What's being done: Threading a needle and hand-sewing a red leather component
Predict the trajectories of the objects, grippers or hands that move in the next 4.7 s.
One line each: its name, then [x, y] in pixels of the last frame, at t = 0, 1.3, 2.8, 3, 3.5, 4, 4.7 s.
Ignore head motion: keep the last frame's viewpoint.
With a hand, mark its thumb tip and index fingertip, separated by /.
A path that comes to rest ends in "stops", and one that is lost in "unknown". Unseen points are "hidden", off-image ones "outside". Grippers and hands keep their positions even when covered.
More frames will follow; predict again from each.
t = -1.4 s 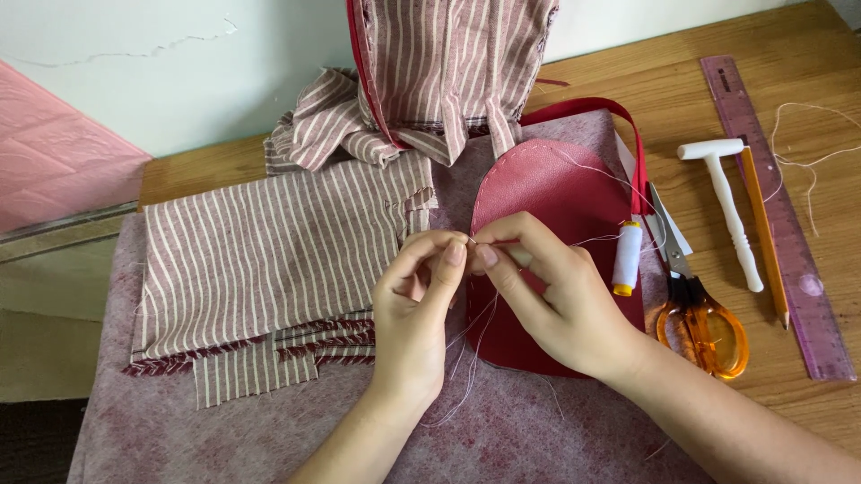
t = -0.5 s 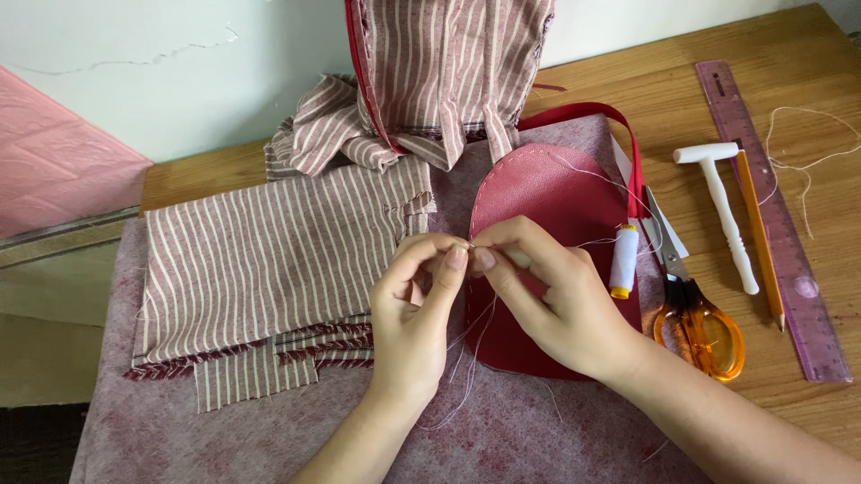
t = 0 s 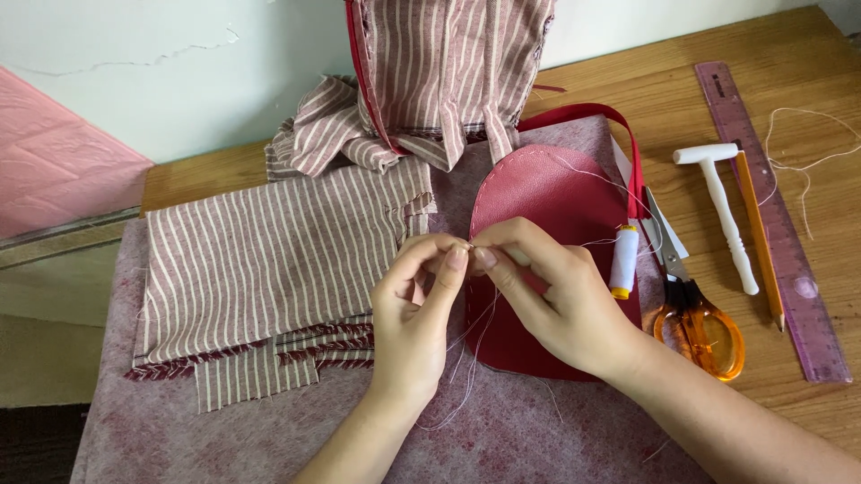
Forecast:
left hand: [463, 258]/[469, 243] [437, 250]/[455, 240] [461, 259]/[467, 252] [462, 260]/[468, 249] [461, 261]/[465, 247] [462, 262]/[469, 247] [456, 258]/[464, 249]

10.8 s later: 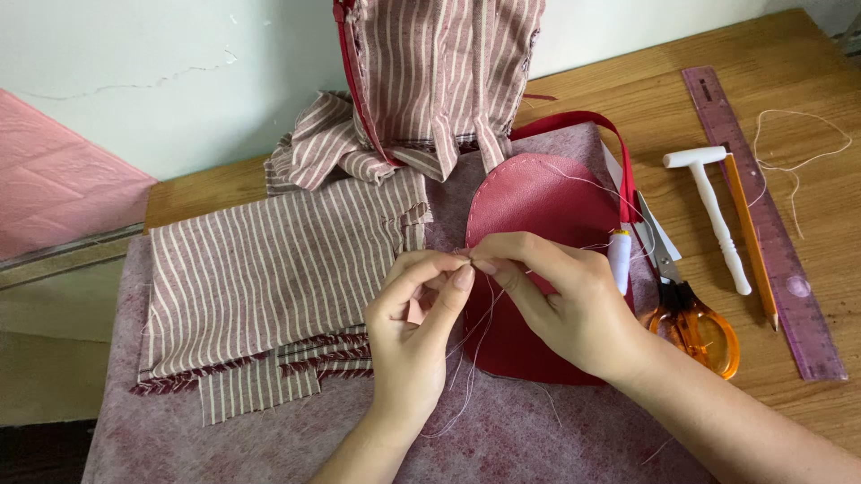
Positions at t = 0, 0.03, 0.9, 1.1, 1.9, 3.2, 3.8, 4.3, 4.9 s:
sewing needle: [472, 261] [472, 261] [472, 280] [473, 288] [470, 292] [470, 291] [484, 274] [469, 289] [468, 286]
left hand: [466, 278]/[467, 263] [466, 279]/[467, 263] [460, 289]/[467, 283] [458, 294]/[464, 291] [457, 298]/[457, 290] [458, 297]/[458, 290] [465, 297]/[466, 289] [456, 296]/[459, 290] [455, 295]/[458, 287]
right hand: [490, 268]/[481, 258] [490, 269]/[481, 258] [491, 292]/[485, 275] [492, 297]/[489, 281] [488, 306]/[488, 286] [488, 304]/[486, 286] [500, 288]/[497, 270] [488, 305]/[485, 285] [480, 302]/[471, 270]

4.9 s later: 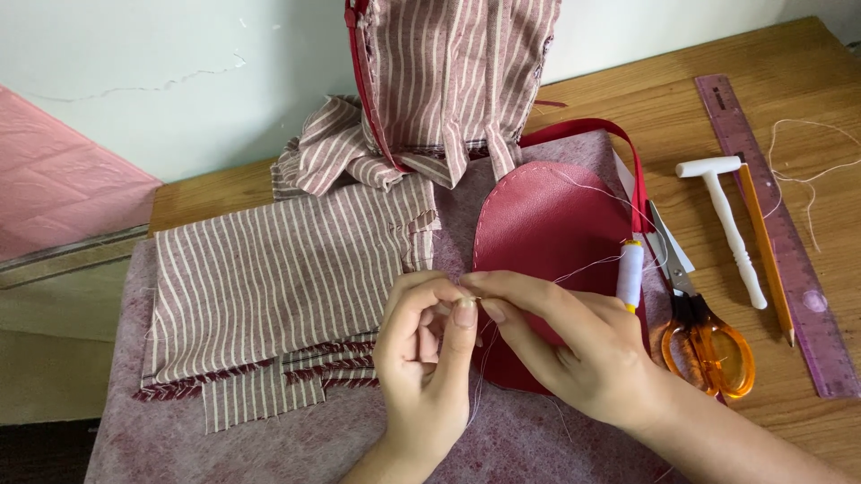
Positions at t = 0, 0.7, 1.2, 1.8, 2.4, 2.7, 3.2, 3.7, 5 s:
sewing needle: [479, 298] [484, 289] [489, 281] [475, 279] [479, 282] [483, 285] [487, 291] [488, 290] [486, 274]
left hand: [466, 308]/[468, 299] [474, 302]/[481, 290] [478, 295]/[488, 288] [464, 291]/[472, 280] [468, 294]/[475, 280] [473, 297]/[478, 283] [475, 301]/[479, 288] [476, 303]/[479, 290] [465, 294]/[474, 286]
right hand: [491, 315]/[482, 282] [502, 306]/[490, 279] [505, 290]/[493, 262] [494, 301]/[476, 265] [493, 301]/[474, 265] [498, 300]/[478, 268] [500, 312]/[478, 271] [499, 306]/[478, 274] [501, 290]/[484, 268]

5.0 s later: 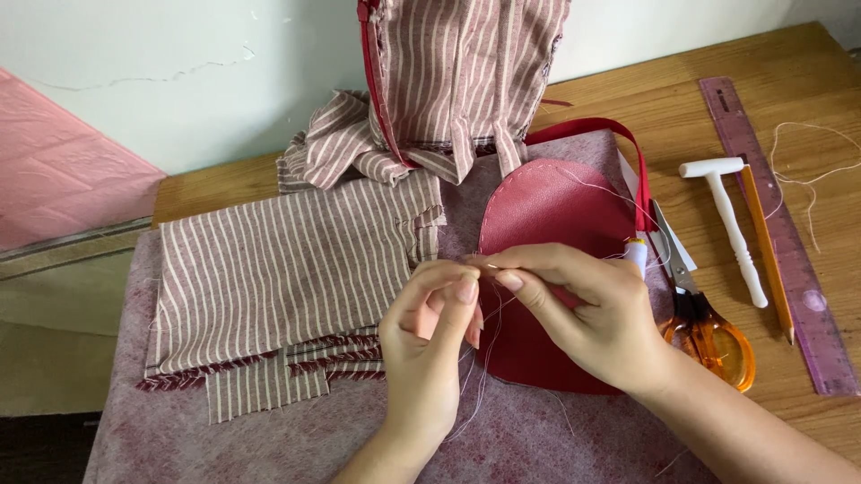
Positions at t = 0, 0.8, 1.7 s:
sewing needle: [492, 268] [485, 280] [482, 288]
right hand: [507, 283]/[491, 261] [506, 295]/[491, 273] [500, 305]/[491, 286]

